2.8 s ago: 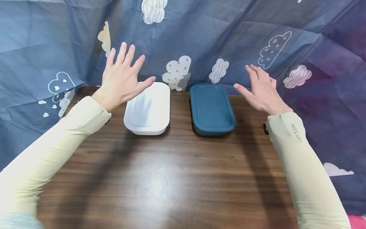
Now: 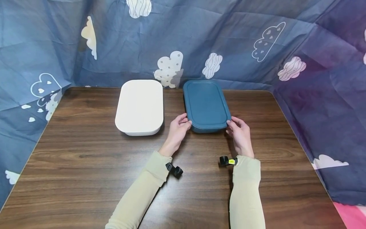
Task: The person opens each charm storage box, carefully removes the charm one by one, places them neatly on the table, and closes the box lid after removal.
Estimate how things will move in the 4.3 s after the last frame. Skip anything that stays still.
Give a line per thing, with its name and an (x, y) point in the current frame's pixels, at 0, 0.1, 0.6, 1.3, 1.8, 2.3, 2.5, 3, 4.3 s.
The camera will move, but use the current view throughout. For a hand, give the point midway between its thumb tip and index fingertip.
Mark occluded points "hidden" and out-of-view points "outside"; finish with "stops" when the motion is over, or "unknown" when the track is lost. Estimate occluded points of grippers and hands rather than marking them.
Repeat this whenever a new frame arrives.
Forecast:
dark teal box lid: (206, 104) (206, 104) (207, 104) (207, 104) (208, 103) (208, 103) (208, 103) (210, 98) (234, 95)
right hand: (234, 119) (234, 119) (234, 120) (234, 119) (235, 118) (235, 117) (236, 116) (237, 114) (261, 113)

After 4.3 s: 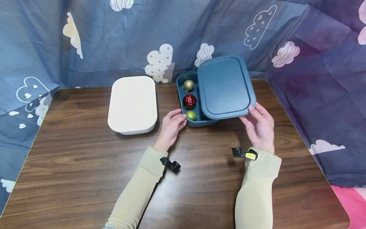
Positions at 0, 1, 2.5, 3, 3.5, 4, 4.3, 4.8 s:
dark teal box lid: (226, 87) (260, 89) (241, 95) (243, 96) (244, 98) (245, 101) stops
right hand: (254, 104) (280, 112) (254, 112) (250, 115) (249, 118) (246, 120) (245, 123) (243, 124)

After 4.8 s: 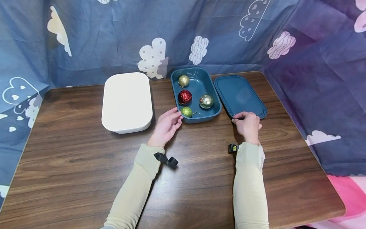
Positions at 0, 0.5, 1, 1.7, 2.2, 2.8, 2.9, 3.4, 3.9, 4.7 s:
left hand: (185, 110) (185, 110) (185, 110) (185, 110) (183, 109) (180, 104) (174, 105) (125, 107) (109, 110) (108, 116)
right hand: (240, 119) (238, 119) (238, 120) (237, 120) (236, 120) (237, 108) (233, 103) (198, 91) (161, 103) (157, 110)

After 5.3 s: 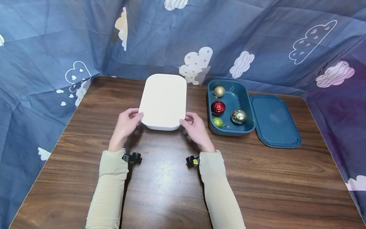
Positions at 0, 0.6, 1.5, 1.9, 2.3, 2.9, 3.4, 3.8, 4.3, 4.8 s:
white box lid: (164, 101) (164, 100) (164, 100) (163, 100) (163, 99) (163, 98) (163, 95) (161, 94) (156, 93) (145, 91)
left hand: (147, 112) (148, 112) (148, 112) (147, 110) (147, 110) (148, 108) (148, 106) (146, 105) (141, 104) (131, 102)

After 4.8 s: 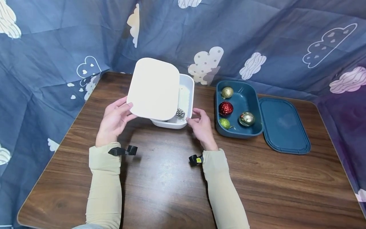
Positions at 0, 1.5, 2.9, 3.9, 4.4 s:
white box lid: (154, 89) (117, 82) (123, 95) (125, 99) (125, 100)
left hand: (140, 99) (101, 91) (141, 110) (144, 120) (146, 121)

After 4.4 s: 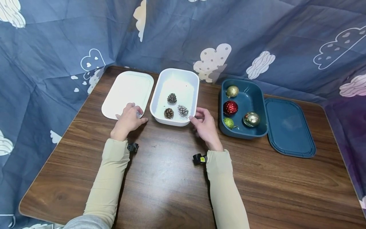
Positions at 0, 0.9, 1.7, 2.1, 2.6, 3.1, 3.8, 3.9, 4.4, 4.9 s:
left hand: (149, 117) (148, 109) (167, 106) (174, 110) (176, 110) stops

